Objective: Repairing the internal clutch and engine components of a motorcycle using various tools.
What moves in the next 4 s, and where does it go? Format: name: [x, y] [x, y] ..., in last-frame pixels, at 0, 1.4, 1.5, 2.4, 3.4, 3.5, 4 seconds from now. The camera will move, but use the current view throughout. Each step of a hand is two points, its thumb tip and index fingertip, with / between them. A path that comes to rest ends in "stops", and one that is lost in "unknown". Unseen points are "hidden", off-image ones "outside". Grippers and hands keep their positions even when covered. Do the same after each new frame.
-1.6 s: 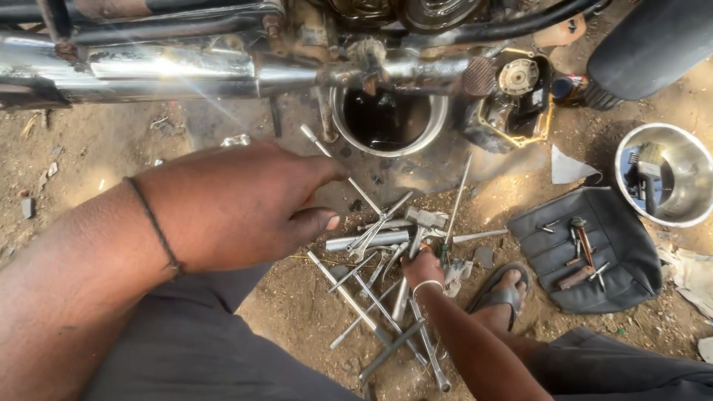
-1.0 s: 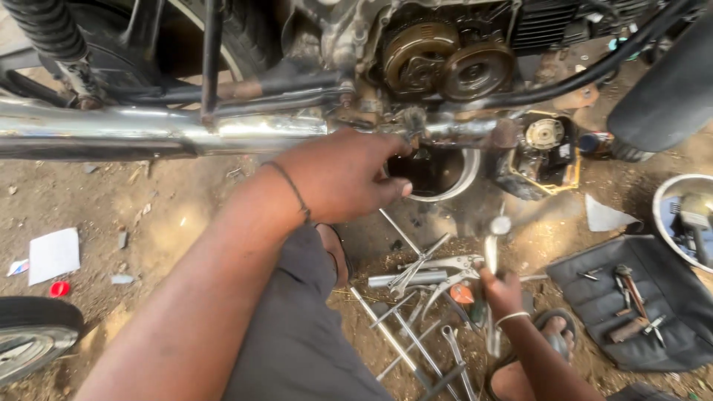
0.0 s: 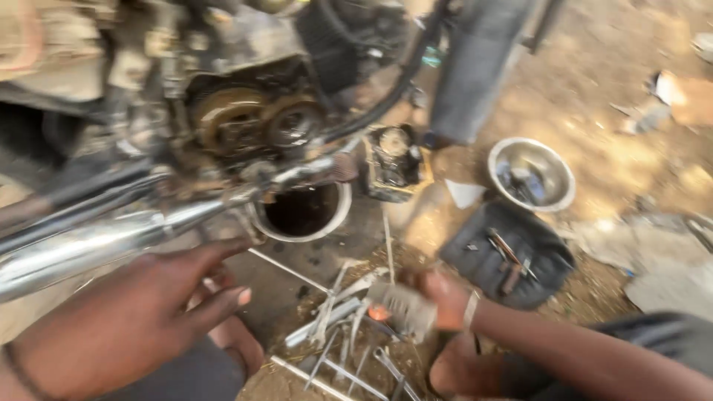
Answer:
steel hammer with metal handle: [403, 310] hidden hidden [397, 309] [347, 334] [359, 319] [320, 330]
steel chisel: hidden [419, 284] [421, 284] hidden [289, 355] [292, 348] [276, 372]
left hand: [248, 297]/[246, 245] [391, 304]/[391, 302] [396, 307]/[393, 305] [327, 338]/[307, 352] [278, 358]/[253, 387] [280, 352]/[259, 381] [274, 364]/[247, 393]

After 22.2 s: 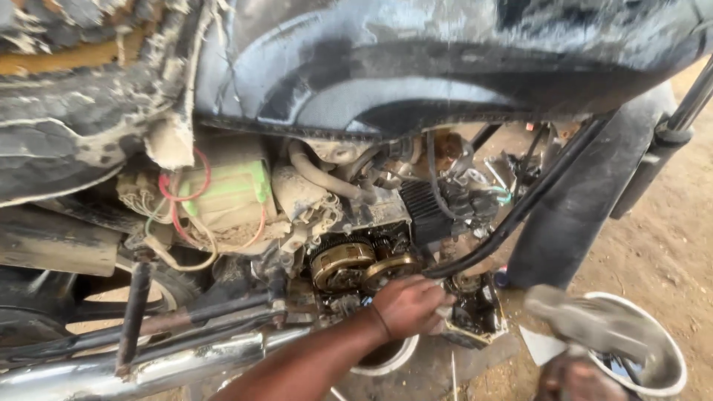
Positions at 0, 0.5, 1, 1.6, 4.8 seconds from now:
steel hammer with metal handle: hidden hidden [502, 336] [518, 325] [514, 329]
steel chisel: [441, 311] [455, 318] [465, 293] hidden hidden
left hand: [446, 309]/[445, 303] [459, 319]/[457, 308] [454, 295]/[455, 286] [451, 291]/[448, 285] [454, 294]/[450, 290]

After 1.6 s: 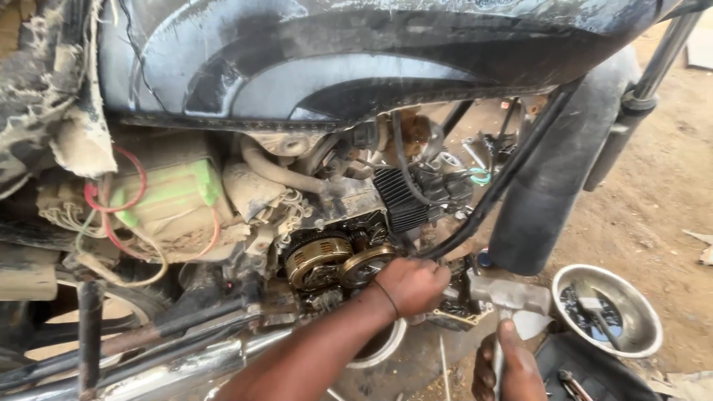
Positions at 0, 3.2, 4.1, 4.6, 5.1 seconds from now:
steel hammer with metal handle: [505, 315] [502, 319] outside outside [398, 396]
left hand: [436, 286]/[433, 279] [439, 288]/[435, 284] [420, 323]/[416, 322] outside outside

